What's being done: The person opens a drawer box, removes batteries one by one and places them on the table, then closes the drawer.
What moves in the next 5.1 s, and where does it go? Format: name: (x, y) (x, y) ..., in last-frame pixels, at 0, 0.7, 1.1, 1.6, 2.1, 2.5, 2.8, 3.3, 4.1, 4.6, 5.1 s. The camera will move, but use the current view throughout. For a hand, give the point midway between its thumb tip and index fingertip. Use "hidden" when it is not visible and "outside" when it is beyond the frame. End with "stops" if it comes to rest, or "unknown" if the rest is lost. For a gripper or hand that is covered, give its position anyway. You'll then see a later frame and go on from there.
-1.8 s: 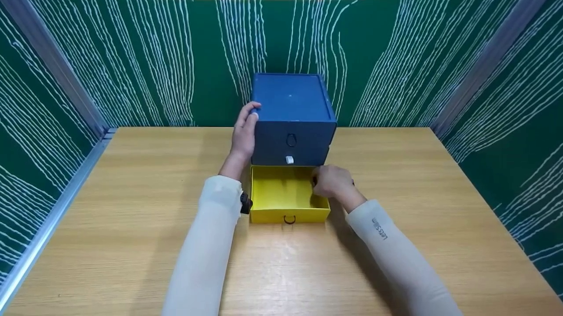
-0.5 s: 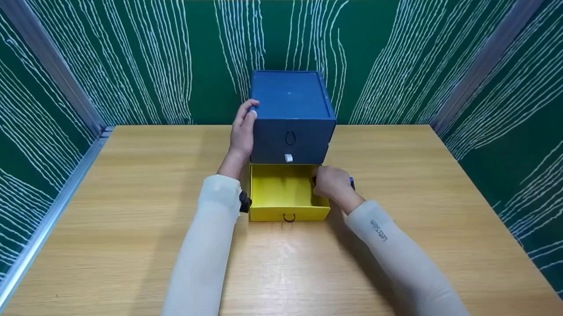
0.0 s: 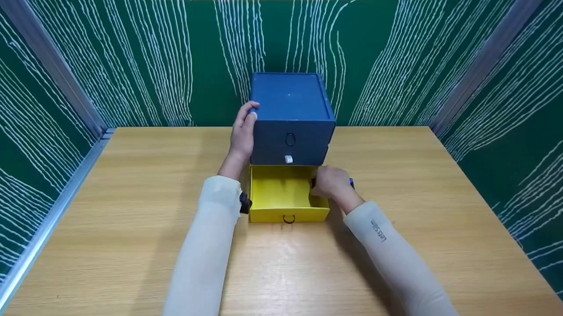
black battery: (313, 183) (311, 183) (310, 182) (313, 181) (315, 179) (318, 177) (321, 176) (326, 175) (332, 176) (338, 174) (343, 174)
right hand: (327, 187) (321, 185) (321, 185) (324, 184) (326, 181) (328, 179) (330, 178) (335, 177) (342, 176) (347, 176) (353, 177)

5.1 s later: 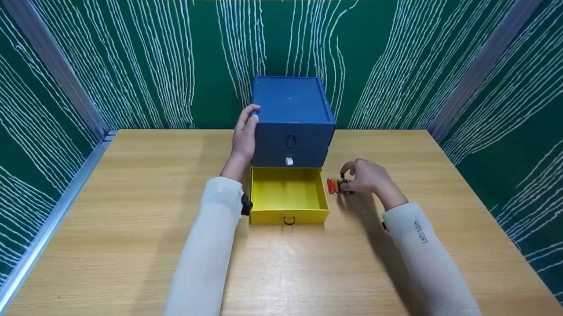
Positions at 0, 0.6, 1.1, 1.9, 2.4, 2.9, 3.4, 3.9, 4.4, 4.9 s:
black battery: (342, 176) (345, 177) (347, 178) (350, 180) (353, 183) stops
right hand: (353, 179) (355, 178) (357, 179) (360, 182) (363, 183) (365, 185) (365, 185) (365, 184) (361, 180) (357, 178)

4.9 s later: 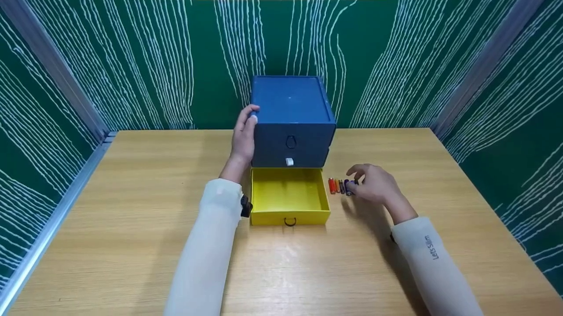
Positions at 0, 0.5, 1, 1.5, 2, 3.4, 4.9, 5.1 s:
right hand: (358, 178) (356, 180) (350, 183) (342, 186) (337, 192) (324, 206) (305, 225) (303, 225)

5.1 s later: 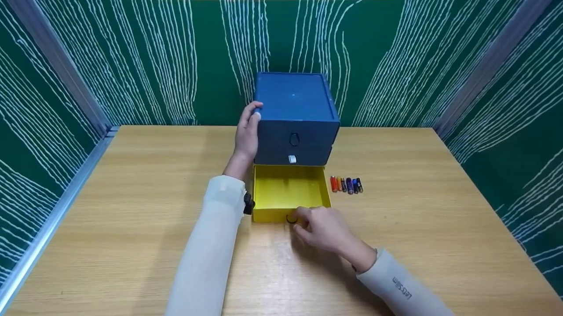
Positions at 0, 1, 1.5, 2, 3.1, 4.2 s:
yellow drawer: (291, 195) (292, 194) (291, 193) (291, 191) (291, 184) (289, 178)
right hand: (305, 222) (303, 226) (302, 223) (301, 219) (303, 204) (301, 195)

